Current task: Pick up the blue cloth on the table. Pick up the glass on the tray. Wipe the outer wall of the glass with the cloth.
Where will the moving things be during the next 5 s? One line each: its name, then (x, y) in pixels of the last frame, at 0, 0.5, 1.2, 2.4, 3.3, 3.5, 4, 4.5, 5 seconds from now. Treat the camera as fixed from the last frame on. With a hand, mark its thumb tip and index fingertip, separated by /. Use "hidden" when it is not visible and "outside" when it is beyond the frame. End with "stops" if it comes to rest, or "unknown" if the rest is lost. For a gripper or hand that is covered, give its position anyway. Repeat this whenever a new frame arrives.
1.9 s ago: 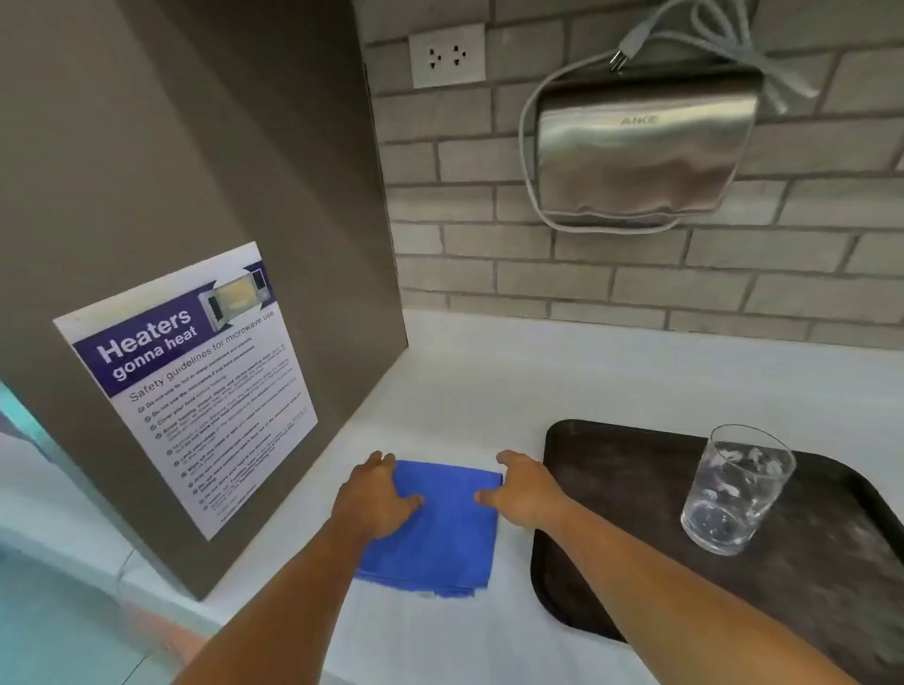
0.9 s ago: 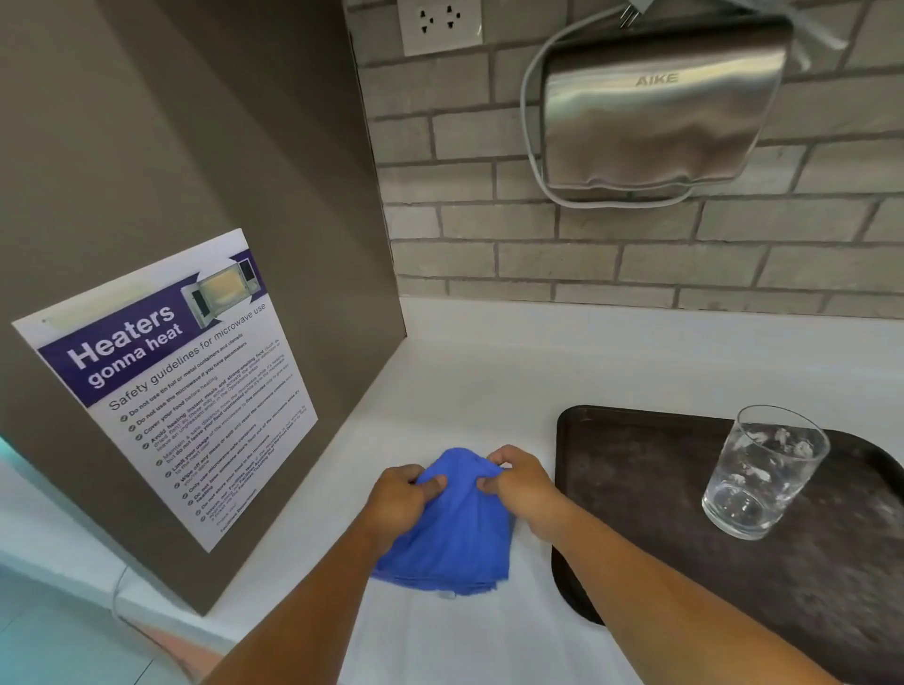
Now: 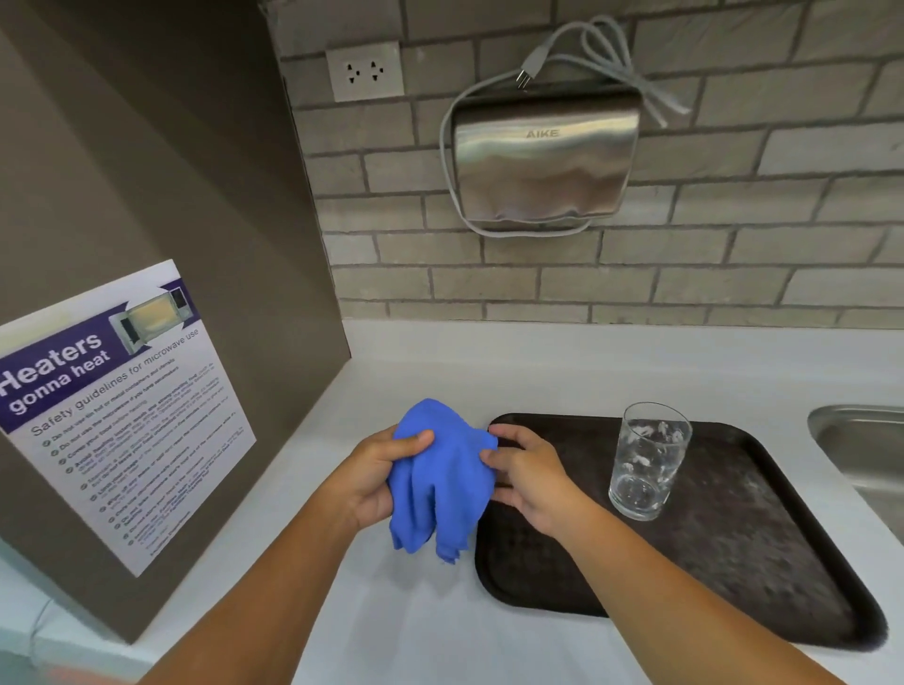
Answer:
blue cloth: (441, 475) (504, 470) (560, 485) (623, 434) (628, 423) (585, 447) (596, 416) (574, 461) (588, 457)
clear drinking glass: (648, 460) (648, 460) (648, 460) (643, 431) (650, 448) (642, 444) (645, 440) (638, 443) (646, 453)
left hand: (437, 435)/(446, 432) (506, 435)/(504, 425) (561, 454)/(551, 438) (633, 407)/(619, 373) (639, 402)/(620, 407) (572, 371)/(578, 384) (596, 376)/(581, 395) (561, 382)/(567, 394) (569, 378)/(577, 392)
right hand: (480, 454)/(486, 430) (653, 505)/(655, 497) (638, 509)/(658, 447) (629, 441)/(619, 429) (656, 430)/(600, 425) (669, 427)/(588, 428) (642, 451)/(600, 436) (655, 441)/(592, 440) (667, 447)/(592, 447)

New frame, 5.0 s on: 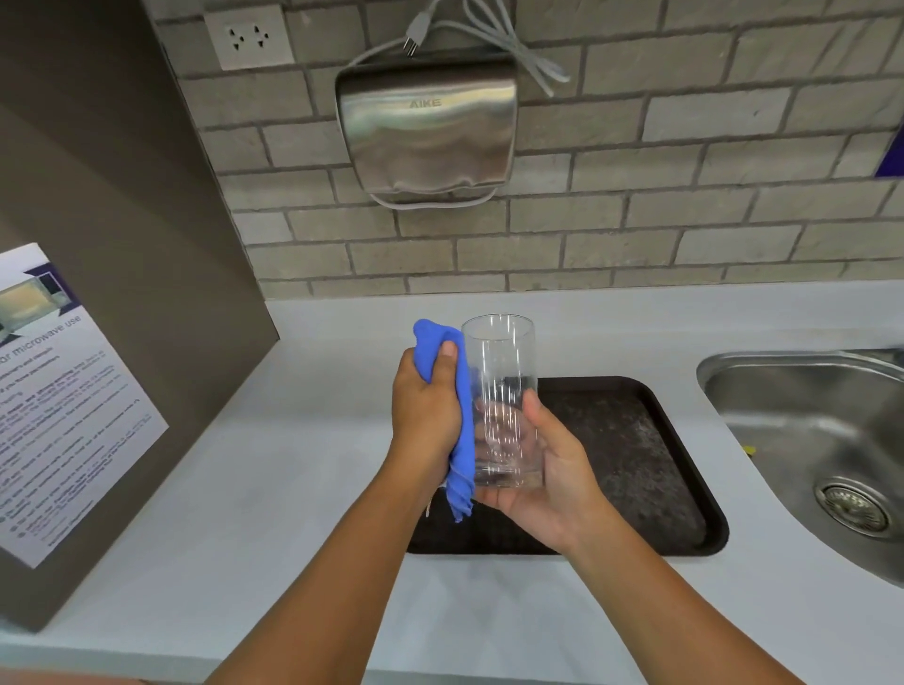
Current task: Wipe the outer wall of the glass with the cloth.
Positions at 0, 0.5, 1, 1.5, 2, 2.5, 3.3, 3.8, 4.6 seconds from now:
blue cloth: (455, 410) (456, 392) (465, 391) (457, 404) (464, 375) (451, 390) (447, 400) (447, 430) (472, 391)
clear drinking glass: (503, 401) (501, 406) (504, 407) (502, 411) (505, 403) (501, 408) (496, 404) (497, 414) (507, 419)
left hand: (440, 339)/(451, 352) (461, 355)/(453, 368) (478, 369)/(471, 385) (450, 355)/(451, 374) (469, 348)/(459, 368) (456, 352)/(456, 368) (445, 348)/(445, 363) (440, 362)/(445, 374) (483, 376)/(470, 391)
right hand: (513, 393)/(463, 401) (489, 411)/(475, 408) (496, 412)/(467, 414) (516, 404)/(471, 412) (497, 414)/(468, 413) (506, 409)/(463, 415) (499, 411)/(467, 411) (509, 416)/(463, 418) (490, 432)/(470, 424)

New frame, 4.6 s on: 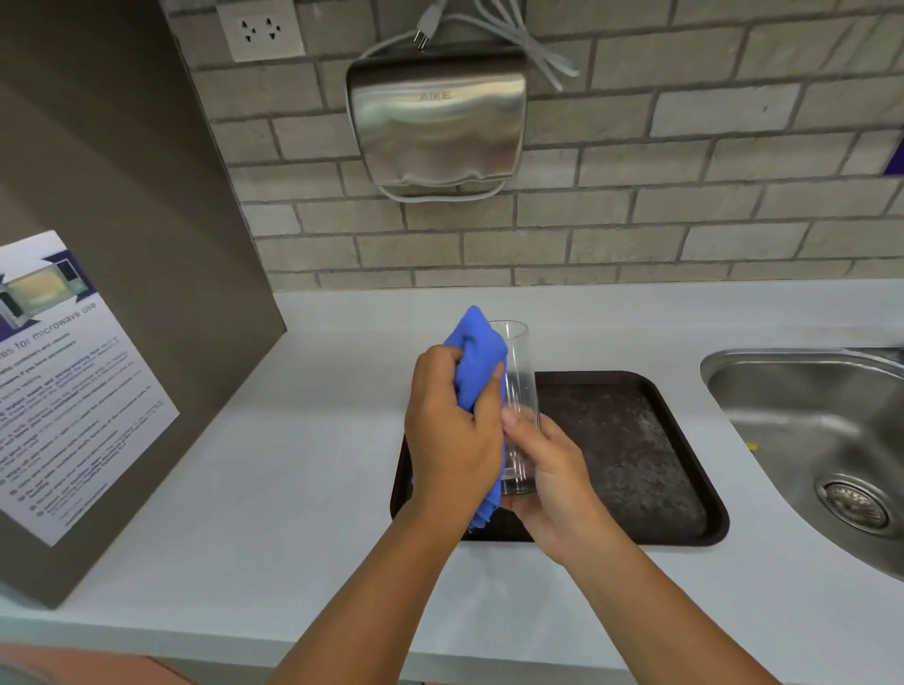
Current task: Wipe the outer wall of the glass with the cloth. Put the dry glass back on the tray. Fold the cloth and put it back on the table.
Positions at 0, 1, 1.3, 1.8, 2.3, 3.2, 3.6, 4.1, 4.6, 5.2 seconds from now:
blue cloth: (480, 379) (453, 402) (458, 366) (453, 417) (459, 446) (453, 443) (453, 447) (457, 448) (438, 441) (322, 487)
clear drinking glass: (514, 407) (500, 412) (503, 407) (500, 401) (497, 401) (556, 403) (560, 405) (555, 407) stops
left hand: (491, 364)/(478, 378) (433, 340)/(443, 356) (465, 335)/(453, 356) (439, 347)/(449, 355) (464, 383)/(473, 391) (443, 397)/(444, 392) (446, 402)/(445, 398) (449, 405)/(450, 398) (435, 403)/(438, 396) (282, 434)/(310, 441)
right hand: (497, 417)/(477, 412) (515, 404)/(464, 415) (501, 401)/(472, 406) (504, 399)/(463, 401) (507, 392)/(469, 406) (534, 427)/(562, 396) (535, 430)/(564, 399) (533, 432)/(562, 399) (519, 465)/(527, 464) (347, 456)/(352, 448)

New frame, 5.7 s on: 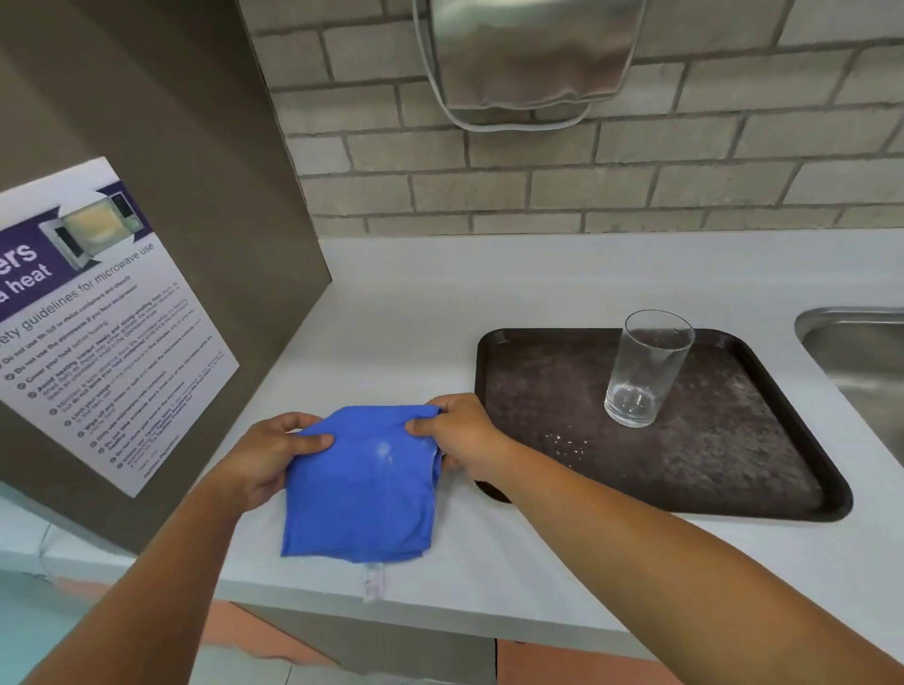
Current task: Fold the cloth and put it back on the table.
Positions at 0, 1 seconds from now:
blue cloth: (362, 483) (396, 456)
left hand: (336, 442)/(331, 432) (357, 425)/(369, 391)
right hand: (408, 432)/(411, 433) (440, 425)/(419, 403)

